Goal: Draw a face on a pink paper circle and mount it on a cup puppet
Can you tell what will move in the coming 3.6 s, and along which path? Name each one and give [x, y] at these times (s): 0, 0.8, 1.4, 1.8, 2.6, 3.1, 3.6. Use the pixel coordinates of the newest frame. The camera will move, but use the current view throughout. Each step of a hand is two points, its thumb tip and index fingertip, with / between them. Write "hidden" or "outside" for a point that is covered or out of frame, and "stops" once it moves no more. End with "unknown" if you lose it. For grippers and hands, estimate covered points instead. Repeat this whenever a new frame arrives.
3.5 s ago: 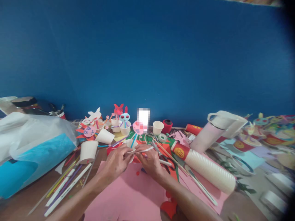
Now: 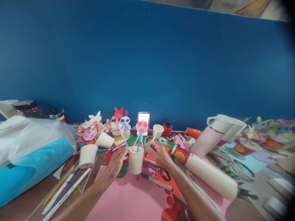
paper cup puppet with pink face and straw arms: [136, 158] [135, 161] [135, 166] [135, 161] [134, 167] [134, 172] [135, 177]
right hand: [145, 147]/[146, 150] [145, 151]/[145, 154] [144, 151]/[144, 155] [146, 145]/[144, 145] [145, 147]/[143, 148] [145, 145]/[143, 154] [146, 147]/[143, 159]

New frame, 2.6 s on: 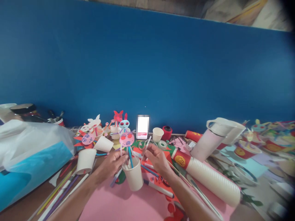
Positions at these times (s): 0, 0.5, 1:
paper cup puppet with pink face and straw arms: [133, 172] [133, 177] [135, 182]
left hand: [129, 155]/[127, 163] [132, 157]/[129, 165] [133, 159]/[130, 168]
right hand: [144, 150]/[143, 152] [145, 148]/[143, 158] [146, 150]/[143, 163]

